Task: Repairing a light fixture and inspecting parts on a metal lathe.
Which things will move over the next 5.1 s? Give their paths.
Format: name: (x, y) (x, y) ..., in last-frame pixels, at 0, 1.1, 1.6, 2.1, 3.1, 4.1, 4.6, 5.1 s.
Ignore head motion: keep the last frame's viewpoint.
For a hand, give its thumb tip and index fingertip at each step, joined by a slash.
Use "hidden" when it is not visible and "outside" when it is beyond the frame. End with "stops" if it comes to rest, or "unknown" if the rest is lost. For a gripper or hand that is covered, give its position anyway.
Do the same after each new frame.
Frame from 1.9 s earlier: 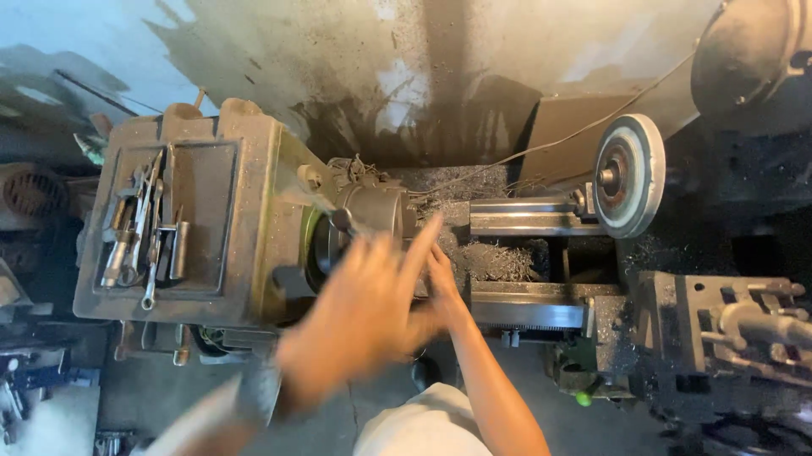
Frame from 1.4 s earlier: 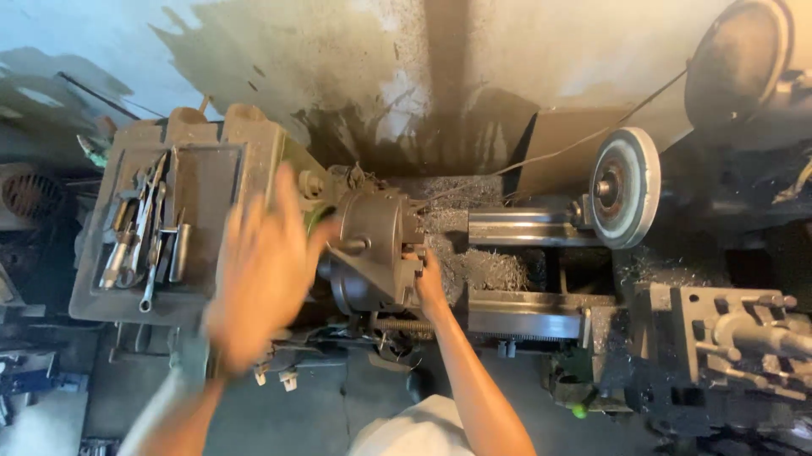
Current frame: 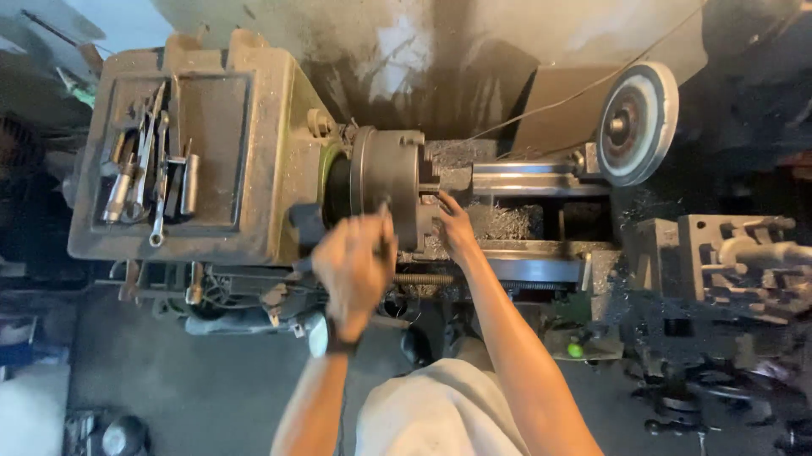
T-handle chuck key: (378, 228) (360, 178) (372, 151) (371, 161) (362, 156) (362, 163) (377, 129) (356, 152)
left hand: (392, 224)/(380, 236) (383, 163)/(375, 168) (409, 219)/(359, 133) (467, 217)/(418, 152) (380, 102)/(345, 85) (385, 160)/(339, 104) (447, 153)/(433, 125) (371, 119)/(345, 87)
right hand: (431, 207)/(433, 194) (443, 197)/(435, 190) (429, 194)/(418, 193) (427, 192)/(418, 194) (425, 192)/(415, 191) (423, 185)/(408, 192) (448, 192)/(425, 183) (424, 188)/(413, 194)

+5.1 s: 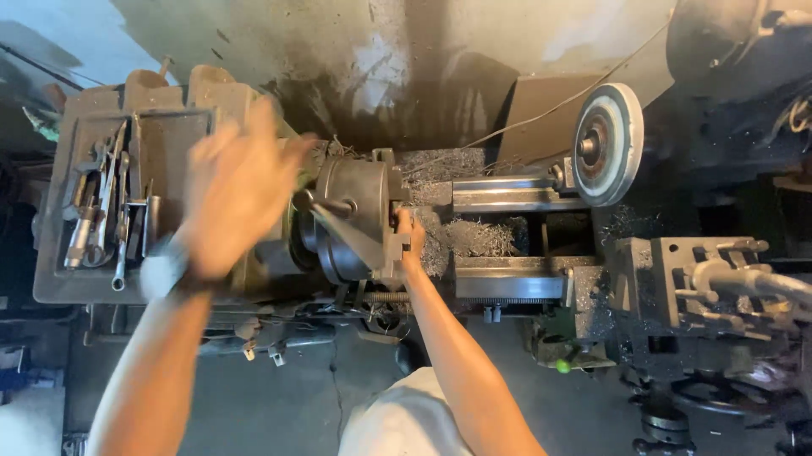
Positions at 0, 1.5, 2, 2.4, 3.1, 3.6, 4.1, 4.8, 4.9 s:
T-handle chuck key: (306, 201) (341, 199) (327, 189) (315, 180) (334, 187) (328, 198) (323, 209) (314, 204) (330, 209)
left hand: (319, 168)/(290, 136) (380, 250)/(335, 179) (425, 215)/(388, 144) (399, 203)/(389, 138) (407, 268)/(360, 181) (375, 172)/(345, 119) (341, 222)/(280, 157) (350, 187)/(302, 129) (382, 267)/(323, 183)

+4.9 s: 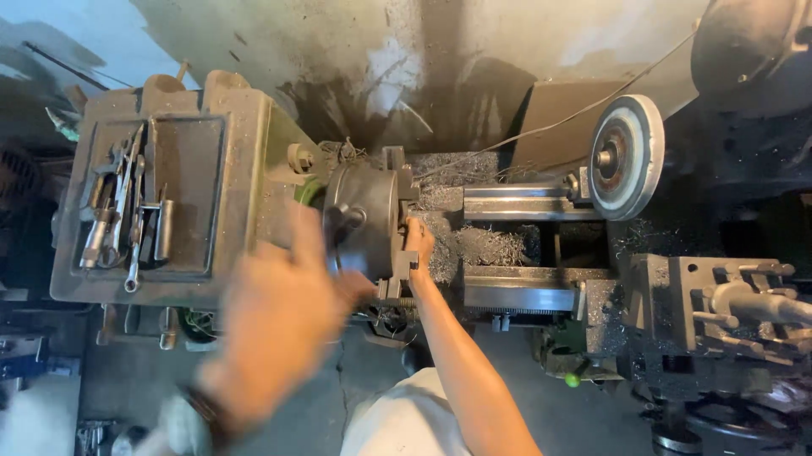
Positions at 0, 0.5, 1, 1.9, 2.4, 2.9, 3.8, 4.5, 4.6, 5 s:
T-handle chuck key: (335, 218) (326, 183) (322, 212) (338, 212) (334, 184) (323, 215) (345, 195) (338, 212) (334, 182) (349, 206)
left hand: (385, 279)/(330, 192) (424, 215)/(397, 153) (379, 194)/(349, 142) (362, 254)/(321, 179) (437, 245)/(400, 171) (367, 170)/(339, 116) (388, 244)/(326, 168) (380, 259)/(308, 186) (443, 258)/(392, 169) (336, 241)/(316, 251)
right hand: (412, 220)/(403, 226) (413, 217)/(402, 226) (411, 219)/(405, 224) (414, 216)/(404, 225) (406, 216)/(407, 219) (416, 217)/(407, 226) (415, 219)/(405, 229) (415, 217)/(405, 222) (423, 229)/(411, 234) (480, 302)/(469, 320)

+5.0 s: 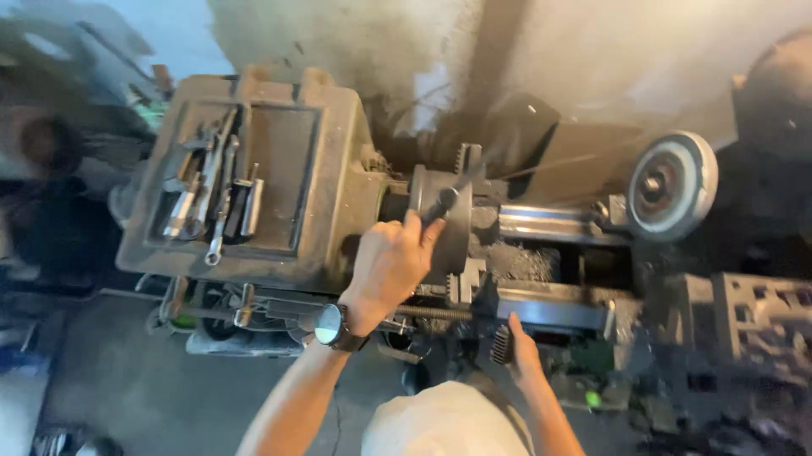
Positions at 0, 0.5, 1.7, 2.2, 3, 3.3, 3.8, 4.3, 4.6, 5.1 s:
T-handle chuck key: (447, 199) (431, 200) (431, 200) (431, 200) (431, 200) (431, 200) (431, 200) (431, 200) (431, 200) (407, 200)
stepped steel chuck jaw: (502, 345) (483, 395) (447, 422) (369, 418) (309, 430) (346, 408) (439, 391) (511, 347) hidden hidden
set of dark toothed chuck jaws: hidden hidden (530, 340) (459, 442) (240, 234) (251, 240) stops
left hand: (441, 229)/(412, 238) (435, 362)/(430, 343) (443, 414)/(447, 408) (362, 416)/(375, 402) (293, 425)/(309, 406) (335, 399)/(350, 386) (437, 383)/(440, 364) (489, 392)/(473, 365) (401, 430)/(391, 401) (380, 300)/(317, 231)
right hand: (516, 314)/(503, 331) (469, 407)/(493, 383) (516, 340)/(523, 341) outside/(455, 414) (239, 263)/(264, 207) (249, 277)/(274, 204) (457, 407)/(458, 387) (506, 350)/(501, 358) (518, 329)/(509, 329) (488, 344)/(480, 327)

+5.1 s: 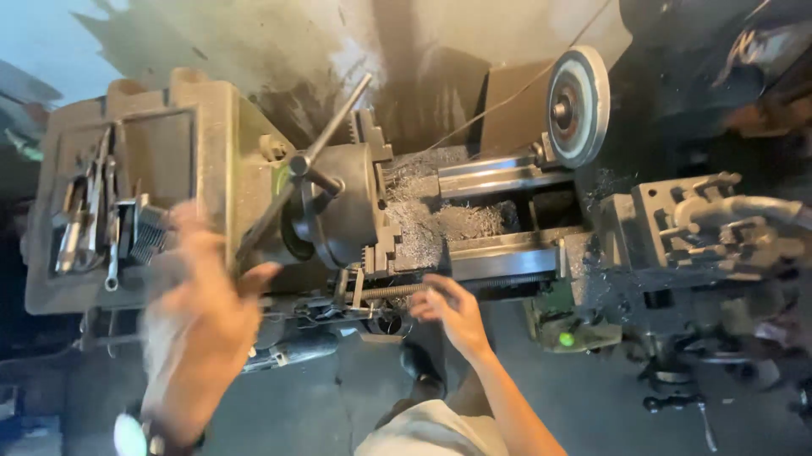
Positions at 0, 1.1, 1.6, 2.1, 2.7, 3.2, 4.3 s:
T-handle chuck key: (301, 167) (307, 181) hidden hidden (312, 144) (306, 171) hidden
stepped steel chuck jaw: (381, 248) (412, 309) (509, 301) hidden hidden hidden hidden
stepped steel chuck jaw: (370, 134) (370, 134) (370, 134) (370, 134) (370, 134) (387, 61) (511, 285)
left hand: (270, 264)/(184, 209) (312, 167)/(273, 166) unknown
right hand: (430, 295)/(424, 281) (413, 306)/(415, 284) (507, 294)/(512, 296) (499, 292)/(508, 291) (415, 168)/(418, 159) (381, 71)/(379, 83) (499, 292)/(497, 277)

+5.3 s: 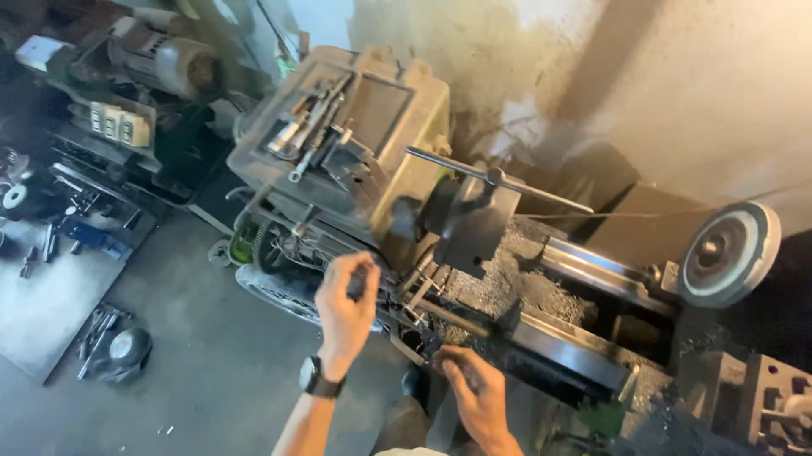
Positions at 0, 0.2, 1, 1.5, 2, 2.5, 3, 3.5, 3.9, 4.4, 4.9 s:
T-handle chuck key: (495, 179) (495, 179) (495, 179) (495, 179) (436, 176) (454, 167) (487, 166) (523, 181) (491, 169) (523, 173) (443, 187)
single dark toothed chuck jaw: hidden hidden (363, 273) (512, 328) (579, 326) (569, 301) (556, 297) (550, 296) (542, 294) (549, 286) (580, 216)
left hand: (375, 269)/(368, 258) (355, 204)/(309, 170) (346, 306)/(352, 240) (507, 342)/(498, 272) (412, 157)/(434, 147) (429, 188)/(460, 94) (490, 135)/(509, 46) (512, 180)/(543, 76) (493, 139)/(522, 58) (487, 194)/(543, 135) (434, 189)/(433, 180)
right hand: (446, 366)/(441, 353) (412, 338)/(409, 327) (393, 321)/(407, 290) (503, 329)/(527, 312) (578, 319)/(583, 306) (567, 295)/(570, 286) (553, 291)/(555, 282) (546, 293)/(551, 282) (538, 290)/(540, 280) (544, 282)/(549, 271) (576, 212)/(586, 200)

